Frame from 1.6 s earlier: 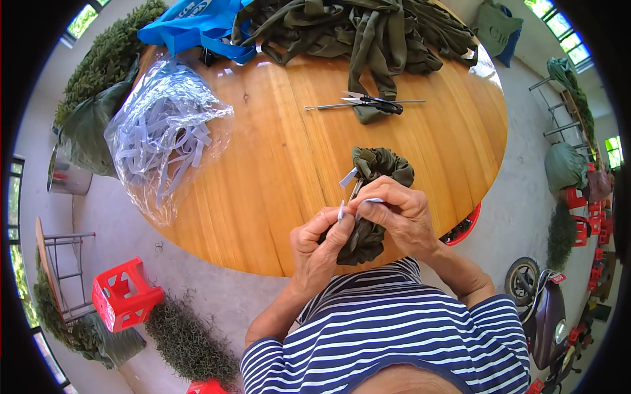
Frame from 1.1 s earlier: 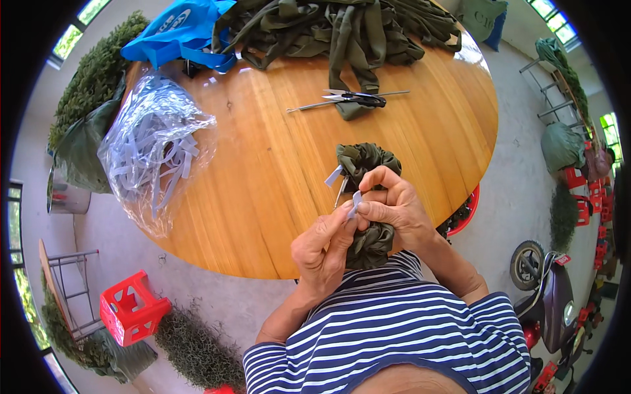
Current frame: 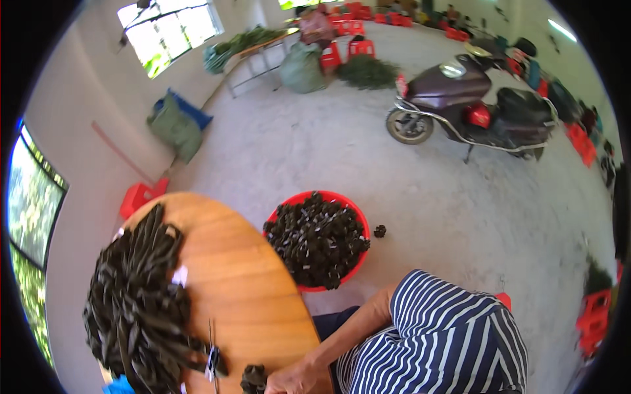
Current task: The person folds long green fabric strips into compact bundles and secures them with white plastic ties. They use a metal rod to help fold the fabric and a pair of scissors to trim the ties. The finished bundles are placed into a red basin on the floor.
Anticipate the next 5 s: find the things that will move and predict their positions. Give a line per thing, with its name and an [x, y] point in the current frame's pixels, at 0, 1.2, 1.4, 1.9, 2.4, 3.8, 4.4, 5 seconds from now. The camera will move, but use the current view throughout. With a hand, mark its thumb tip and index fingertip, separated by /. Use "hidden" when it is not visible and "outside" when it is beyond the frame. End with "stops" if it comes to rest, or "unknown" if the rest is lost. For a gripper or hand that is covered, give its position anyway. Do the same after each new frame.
gathered green fabric bundle with white tie: [253, 379] [253, 379] [253, 379] [253, 379] [253, 379] hidden [267, 358] outside
black binder clip: outside outside outside outside outside hidden [271, 385] outside
left hand: [277, 388]/[279, 386] [260, 363]/[260, 359] [258, 366]/[258, 363] outside outside/[309, 393] outside outside outside/[235, 386]
right hand: outside outside outside outside [334, 285]/[338, 281] outside [263, 387]/[264, 383] outside

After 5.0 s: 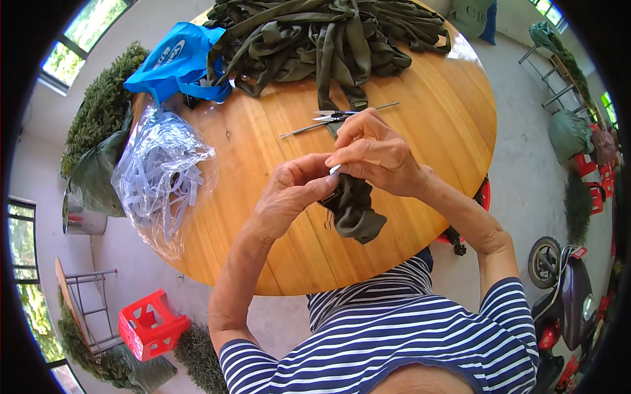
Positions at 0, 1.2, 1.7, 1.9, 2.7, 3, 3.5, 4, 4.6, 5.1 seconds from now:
gathered green fabric bundle with white tie: [355, 210] [334, 185] [329, 224] [329, 228] [339, 211] [338, 206] [342, 198] [342, 195] [340, 218] [340, 209]
black binder clip: [331, 202] [340, 163] [343, 176] [350, 181] [360, 145] [367, 128] stops
left hand: [338, 178]/[345, 156] [310, 157]/[322, 164] [336, 188]/[340, 195] [338, 188]/[340, 197] [334, 202]/[334, 204] [337, 204]/[338, 199] [337, 193]/[342, 192] [329, 178]/[339, 178] [340, 181]/[347, 172] [331, 181]/[331, 172]
right hand: [342, 170]/[335, 161] [354, 180]/[348, 141] [350, 159]/[342, 150] [342, 141]/[355, 166] [357, 122]/[354, 125] [345, 183]/[340, 173] [356, 143]/[353, 137] [347, 168]/[339, 167] [344, 189]/[334, 189] [344, 172]/[339, 182]

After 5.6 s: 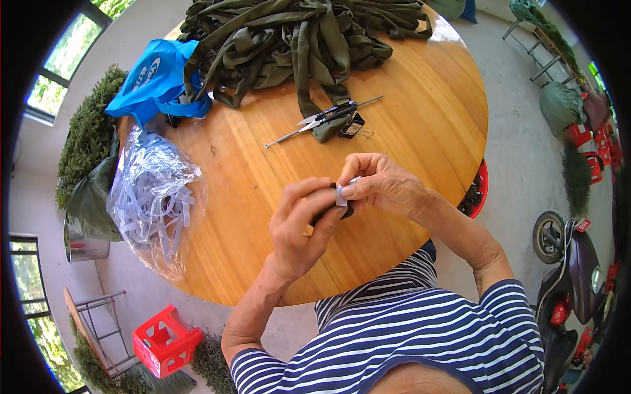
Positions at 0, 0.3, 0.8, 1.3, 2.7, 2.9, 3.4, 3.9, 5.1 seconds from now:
gathered green fabric bundle with white tie: [337, 210] [340, 224] [335, 215] hidden hidden hidden hidden hidden hidden
black binder clip: [352, 127] [352, 127] [352, 127] [352, 127] [352, 127] [352, 127] [352, 127] [357, 120] [370, 116]
left hand: [337, 207]/[334, 191] [340, 210]/[337, 205] [317, 194]/[324, 193] [274, 181]/[275, 181] [352, 201]/[348, 209] [355, 200]/[351, 209] [373, 213]/[374, 219] [266, 228]/[265, 224] [364, 205]/[359, 204]
right hand: [346, 188]/[345, 182] [347, 196]/[349, 192] [333, 191]/[340, 188] [317, 210]/[322, 205] [454, 204]/[457, 207] [475, 180]/[476, 185] [495, 111]/[490, 104] [362, 135]/[350, 118] [371, 128]/[365, 108]

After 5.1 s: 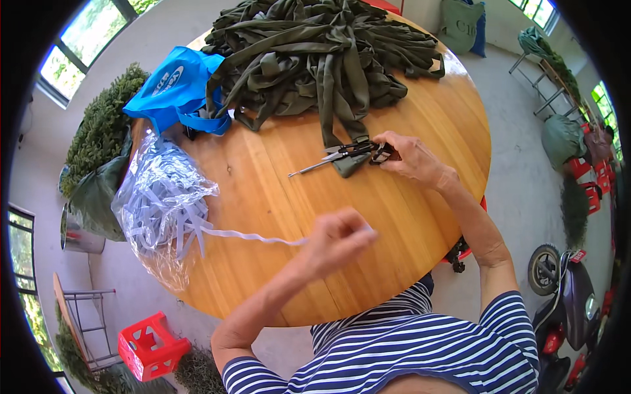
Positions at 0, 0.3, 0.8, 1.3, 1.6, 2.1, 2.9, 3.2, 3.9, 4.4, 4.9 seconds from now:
black binder clip: [383, 154] [350, 184] [346, 183] [351, 180] [354, 187] [349, 205] [438, 108] [448, 110] [424, 109] stops
long white elastic strip: [281, 241] [263, 239] [266, 236] [265, 231] [264, 232] [267, 229] [311, 179] [333, 191] [330, 205] [386, 174] [427, 180]
left hand: [371, 237]/[367, 236] [333, 187]/[333, 184] [334, 189]/[338, 187] [335, 189]/[342, 189] [336, 196]/[337, 203] [342, 212]/[338, 218] [287, 199]/[281, 202] [309, 217]/[302, 225] [322, 209]/[324, 216] [321, 218]/[314, 228] [327, 211]/[320, 222]
right hand: [382, 165]/[378, 145] [355, 194]/[346, 177] [349, 162]/[348, 150] [358, 156]/[364, 173] [358, 164]/[372, 174] [346, 191]/[363, 187] [439, 93]/[447, 106] [449, 94]/[457, 110] [344, 197]/[342, 188] [430, 158]/[433, 153] [346, 202]/[344, 200]

